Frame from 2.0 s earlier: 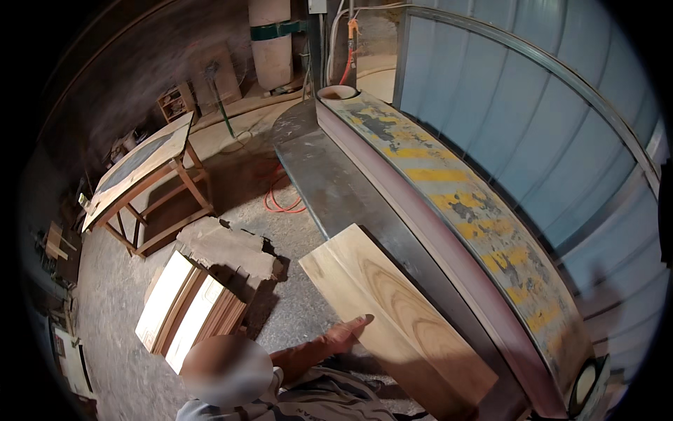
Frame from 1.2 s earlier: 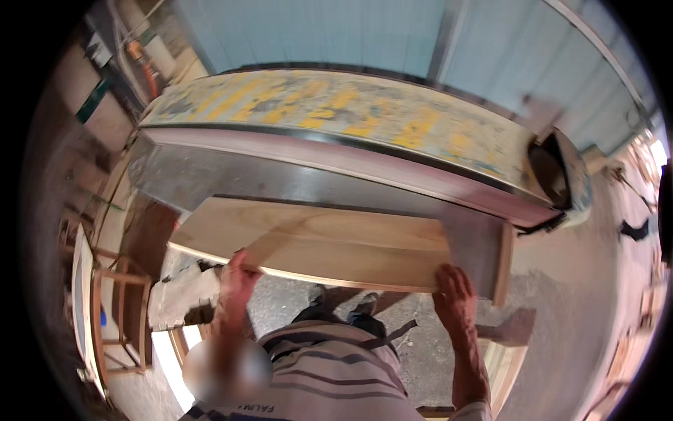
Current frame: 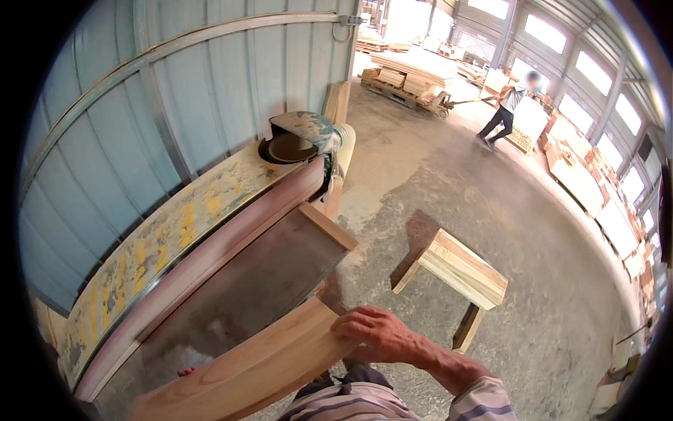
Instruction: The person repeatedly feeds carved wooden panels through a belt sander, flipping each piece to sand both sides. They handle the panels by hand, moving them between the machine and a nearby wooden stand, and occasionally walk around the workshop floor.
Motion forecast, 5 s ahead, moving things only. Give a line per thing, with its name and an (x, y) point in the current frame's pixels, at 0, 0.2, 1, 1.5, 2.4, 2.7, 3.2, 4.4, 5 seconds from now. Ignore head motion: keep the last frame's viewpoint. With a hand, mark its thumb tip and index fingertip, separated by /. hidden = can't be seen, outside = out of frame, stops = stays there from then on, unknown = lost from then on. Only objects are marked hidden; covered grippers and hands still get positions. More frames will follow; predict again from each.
carved wooden panel: (250, 370) (256, 371) (385, 298) (395, 305) (407, 303) (413, 309) (424, 311) (410, 310) (431, 313)
left hand: (175, 378)/(179, 367) (167, 371)/(172, 360) (310, 305)/(318, 289) (345, 300)/(357, 291) (367, 301)/(378, 296) (378, 303)/(387, 298) (388, 303)/(396, 299) unknown
right hand: (346, 353)/(340, 331) (377, 342)/(381, 316) (486, 324)/(481, 322) (498, 356)/(488, 351) (500, 372)/(489, 368) (497, 376)/(488, 372) (499, 382)/(490, 379) (497, 384)/(490, 380) (496, 388)/(489, 385)

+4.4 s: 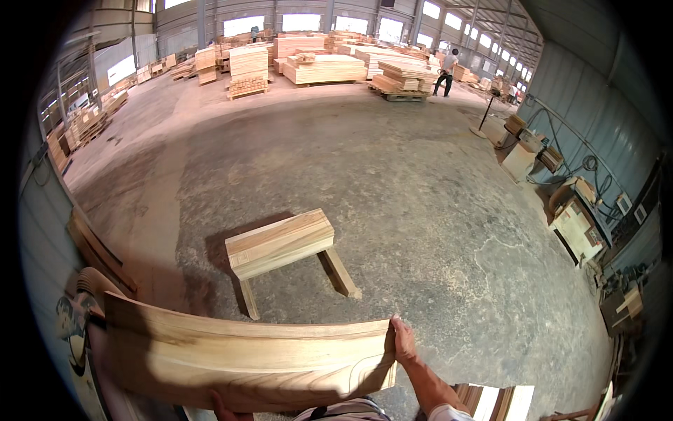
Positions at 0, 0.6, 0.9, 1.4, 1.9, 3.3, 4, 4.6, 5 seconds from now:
carved wooden panel: (247, 363) (253, 359) (261, 358) (271, 356) (276, 353) (243, 404) (226, 403) (216, 406) (213, 405)
right hand: (396, 318)/(386, 322) (402, 320)/(392, 323) (408, 320)/(398, 324) (409, 320)/(400, 324) (414, 322)/(406, 326) (329, 326)/(326, 327) (310, 338)/(306, 338) (301, 343)/(300, 344) (298, 349)/(299, 350)

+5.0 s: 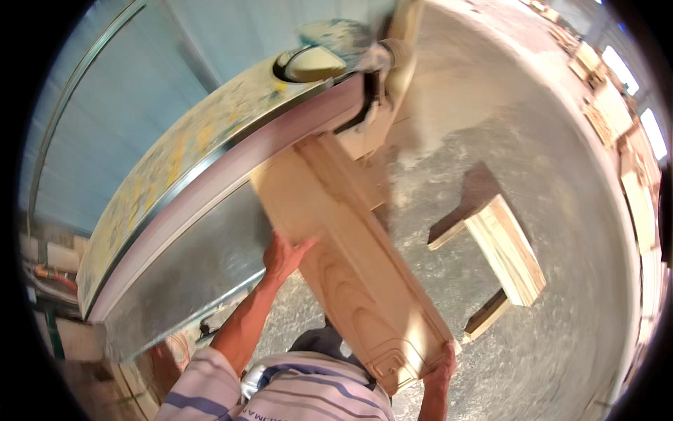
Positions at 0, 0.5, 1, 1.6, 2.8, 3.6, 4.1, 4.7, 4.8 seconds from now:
carved wooden panel: (350, 265) (373, 281) (383, 284) (415, 338) (430, 341) (431, 349) (445, 347) (445, 355) (446, 355)
right hand: (451, 344)/(445, 339) (438, 332)/(428, 329) (432, 324)/(424, 321) (469, 374)/(456, 369) (499, 365)/(494, 349) (456, 386)/(487, 374) (479, 397)/(502, 392) (494, 407)/(511, 404) (496, 407)/(510, 403)

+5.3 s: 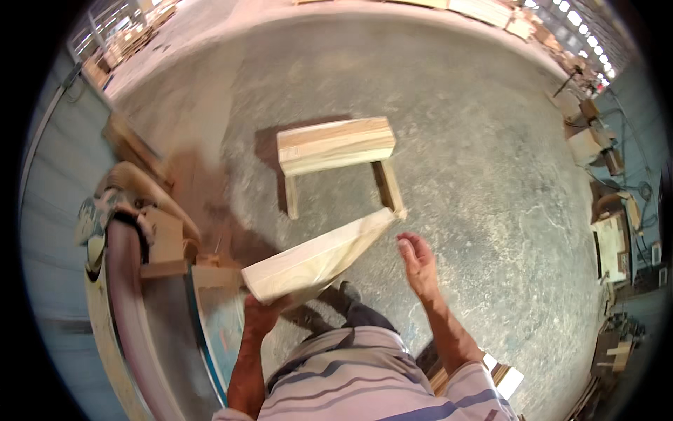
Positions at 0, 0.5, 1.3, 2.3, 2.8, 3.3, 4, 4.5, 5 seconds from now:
carved wooden panel: (316, 263) (214, 247) (271, 309) (234, 309) (233, 308) (246, 305) (149, 221) (301, 298) (252, 313)
left hand: (287, 301)/(278, 285) (186, 286)/(188, 271) (223, 338)/(228, 326) (222, 323)/(228, 320) (220, 326)/(225, 320) (207, 326)/(219, 319) (139, 289)/(135, 274) (301, 317)/(273, 296) (254, 290)/(238, 278)
right hand: (400, 244)/(399, 236) (393, 243)/(400, 243) (405, 230)/(395, 236) (339, 252)/(331, 254) (332, 258)/(327, 261) (320, 263)/(322, 270) (374, 207)/(380, 191) (505, 171)/(505, 128) (376, 236)/(370, 236)

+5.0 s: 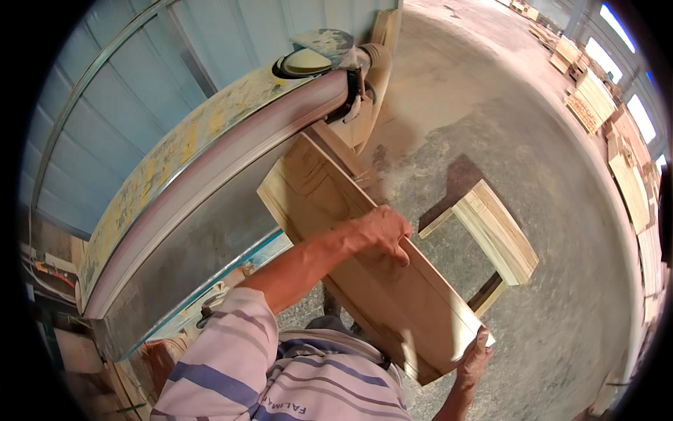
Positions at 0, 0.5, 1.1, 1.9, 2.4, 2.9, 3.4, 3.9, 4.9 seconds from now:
carved wooden panel: (368, 263) (357, 257) (352, 242) (346, 237) (348, 237) (352, 241) (348, 235) (347, 233) (371, 210)
left hand: (401, 259)/(400, 238) (314, 244)/(297, 236) (311, 218)/(292, 215) (300, 216)/(280, 212) (305, 217)/(278, 211) (310, 223)/(282, 218) (305, 217)/(279, 213) (303, 217)/(277, 213) (303, 199)/(312, 191)
right hand: (488, 332)/(479, 325) (465, 321)/(454, 313) (454, 308)/(445, 302) (448, 302)/(441, 298) (448, 302)/(441, 298) (453, 309)/(445, 304) (448, 303)/(440, 299) (448, 302)/(439, 298) (481, 331)/(464, 325)

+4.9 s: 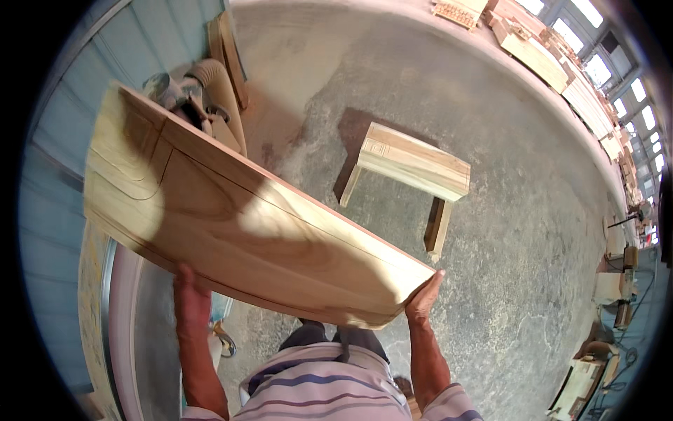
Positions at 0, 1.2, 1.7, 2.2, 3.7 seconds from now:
carved wooden panel: (247, 229) (382, 233) (442, 198) (437, 96) (414, 175)
left hand: (179, 263)/(190, 245) (359, 238)/(356, 227) (414, 192)/(414, 182) (415, 52)/(405, 50) (358, 140)/(346, 146)
right hand: (437, 271)/(418, 273) (441, 229)/(454, 205) (491, 228)/(505, 219) (454, 245)/(444, 243) (489, 193)/(485, 202)

